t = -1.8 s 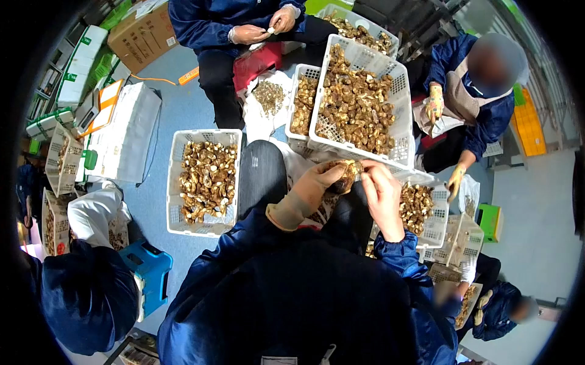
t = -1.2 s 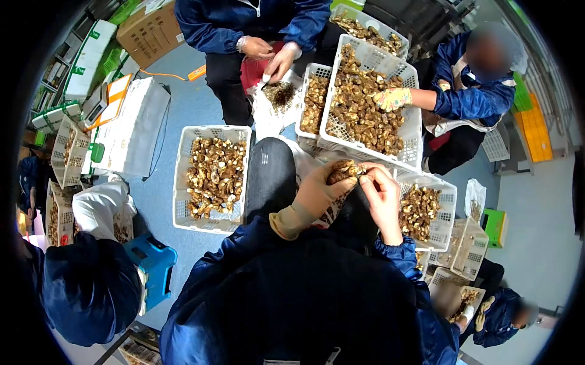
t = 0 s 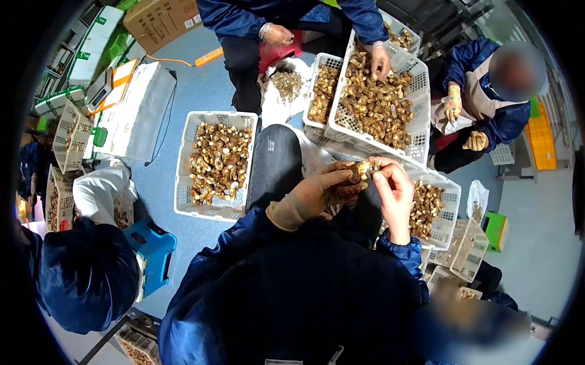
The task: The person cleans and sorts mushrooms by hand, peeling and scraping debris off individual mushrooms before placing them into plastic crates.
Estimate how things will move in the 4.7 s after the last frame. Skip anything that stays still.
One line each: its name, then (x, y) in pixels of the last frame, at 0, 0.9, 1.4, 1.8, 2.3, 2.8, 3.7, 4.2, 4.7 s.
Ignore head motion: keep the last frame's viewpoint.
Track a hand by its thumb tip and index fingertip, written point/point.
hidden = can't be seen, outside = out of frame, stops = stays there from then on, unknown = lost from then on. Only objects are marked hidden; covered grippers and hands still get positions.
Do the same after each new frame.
small metal scraping blade: (373, 171) (368, 175) (366, 179) (368, 180) (365, 180) (366, 181) (365, 188) hidden hidden
handful of brown mushrooms: (351, 178) (343, 172) (347, 189) (346, 180) (343, 181) (349, 180) (330, 180) (208, 148) (213, 135)
left hand: (346, 171)/(358, 169) (351, 181)/(348, 162) (344, 201)/(359, 187) (349, 188)/(352, 177) (349, 192)/(344, 166) (346, 192)/(350, 165) (337, 193)/(339, 162) (215, 149)/(195, 139) (222, 135)/(207, 124)
right hand: (376, 173)/(381, 182) (376, 171)/(379, 184) (369, 181)/(374, 188) (371, 184)/(377, 190) (370, 184)/(375, 192) (374, 177)/(374, 188) (377, 182)/(373, 185) (415, 131)/(417, 138) (397, 121)/(399, 123)

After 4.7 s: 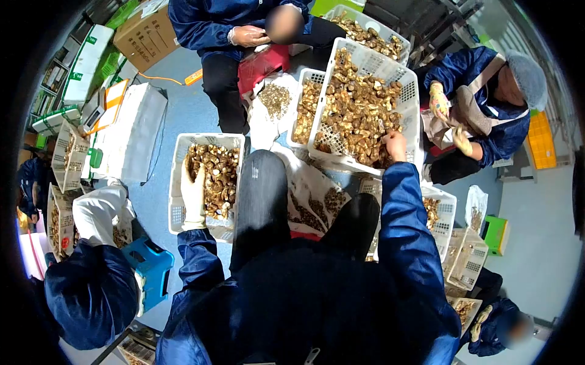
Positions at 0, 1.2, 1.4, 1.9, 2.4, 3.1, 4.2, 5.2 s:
small metal scraping blade: hidden hidden (336, 144) (350, 175) (355, 197) (342, 208) (342, 214) (341, 214)
handful of brown mushrooms: hidden (334, 145) (344, 148) (331, 174) (332, 198) (317, 202) (318, 214) (317, 213)
left hand: (202, 167)/(188, 155) (236, 183)/(236, 168) (252, 180)/(253, 163) (328, 170)/(342, 159) (334, 202)/(346, 190) (324, 212)/(324, 193) (317, 211)/(333, 203) (319, 214)/(328, 201)
right hand: (384, 137)/(386, 139) (329, 152)/(331, 151) (336, 141)/(335, 145) (362, 171)/(353, 168) (361, 200)/(364, 206) (347, 205)/(353, 218) (348, 213)/(350, 219) (351, 209)/(350, 215)

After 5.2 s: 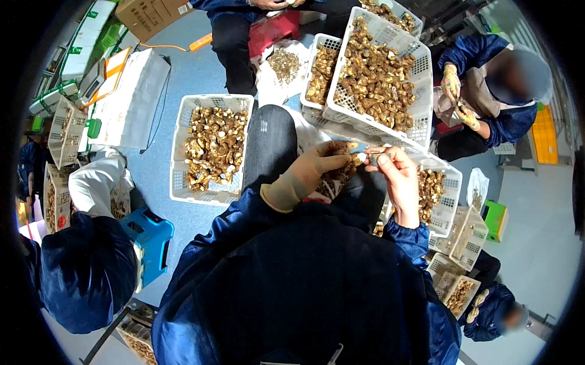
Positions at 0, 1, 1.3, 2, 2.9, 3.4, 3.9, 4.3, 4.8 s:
small metal scraping blade: (371, 161) (366, 163) (365, 160) (364, 158) hidden hidden (384, 138) (388, 160) (383, 180)
handful of brown mushrooms: (344, 161) (347, 163) (345, 161) (345, 158) (217, 131) hidden hidden hidden hidden
handful of brown mushrooms: hidden hidden hidden hidden (398, 121) (411, 121) (354, 144) (349, 164) (353, 184)
left hand: (348, 160)/(354, 150) (352, 167)/(356, 161) (350, 168)/(348, 158) (341, 166)/(345, 146) (229, 132)/(215, 119) (309, 143)/(308, 118) (356, 146)/(361, 131) (343, 154)/(353, 145) (351, 175)/(356, 167)
right hand: (382, 155)/(380, 163) (374, 165)/(377, 171) (371, 163)/(374, 170) (371, 155)/(370, 163) (399, 107)/(403, 112) (408, 113)/(410, 117) (392, 136)/(390, 141) (391, 165)/(391, 158) (389, 181)/(384, 177)

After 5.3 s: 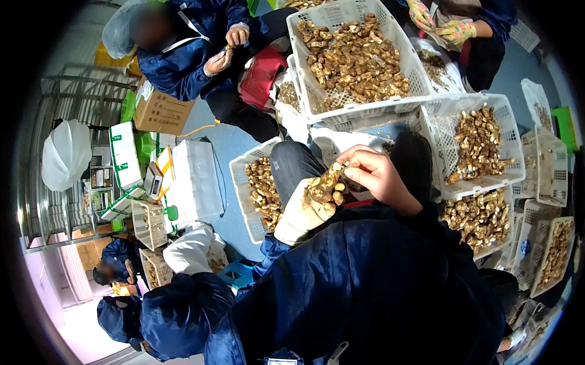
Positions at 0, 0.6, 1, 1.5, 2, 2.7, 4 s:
handful of brown mushrooms: (327, 185) (324, 185) (325, 182) (325, 178) (323, 176) stops
left hand: (314, 178)/(337, 174) (312, 177)/(333, 173) (320, 179)/(324, 161) (329, 185)/(317, 156) (331, 182)/(327, 159) (331, 176)/(316, 156) (330, 178)/(328, 163)

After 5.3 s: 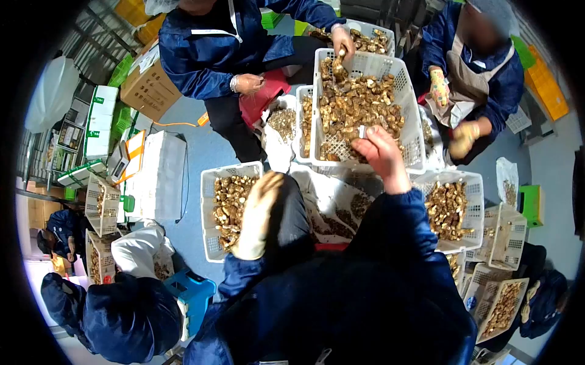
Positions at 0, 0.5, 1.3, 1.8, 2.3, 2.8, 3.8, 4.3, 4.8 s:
small metal scraping blade: (362, 132) (351, 201) (333, 213) (339, 216) (343, 213) (341, 213) (341, 216) stops
handful of brown mushrooms: (356, 146) (318, 192) (313, 205) (322, 214) (328, 216) (328, 215) (327, 221) stops
left hand: (271, 190)/(272, 174) (317, 189)/(325, 171) (319, 209)/(321, 193) (326, 219)/(328, 200) (329, 225)/(332, 207) (327, 223)/(331, 208) (333, 225)/(335, 210) (329, 225)/(326, 202) (332, 224)/(331, 207)
right hand: (370, 129)/(368, 131) (358, 197)/(351, 196) (342, 226)/(341, 224) (345, 221)/(348, 220) (348, 217)/(349, 218) (348, 211)/(346, 213) (354, 216)/(346, 210) stops

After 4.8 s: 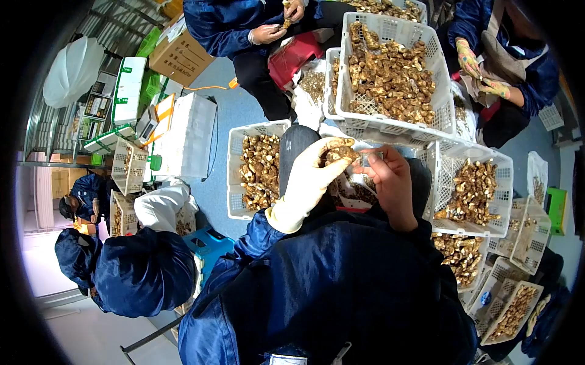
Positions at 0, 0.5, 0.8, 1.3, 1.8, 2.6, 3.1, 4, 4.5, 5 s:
small metal scraping blade: (363, 159) (362, 157) (365, 158) (358, 161) (355, 162) (361, 161) (360, 161) (361, 160) (359, 147) (359, 138)
handful of brown mushrooms: (339, 156) (346, 158) (348, 162) (344, 163) (342, 165) (344, 162) (344, 162) (340, 160) (297, 152) (252, 152)
left hand: (348, 161)/(348, 145) (345, 159)/(353, 152) (345, 163)/(355, 159) (348, 169)/(351, 161) (349, 172)/(347, 158) (348, 167)/(352, 155) (349, 167)/(352, 152) (348, 166)/(348, 151) (298, 146)/(302, 144) (257, 155)/(246, 147)
right hand: (372, 153)/(361, 153) (370, 161)/(372, 163) (369, 163)/(368, 164) (369, 159)/(371, 164) (366, 160)/(361, 155) (369, 164)/(365, 156) (369, 163)/(365, 152) (372, 155)/(364, 152) (362, 158)/(366, 162) (361, 139)/(365, 135)

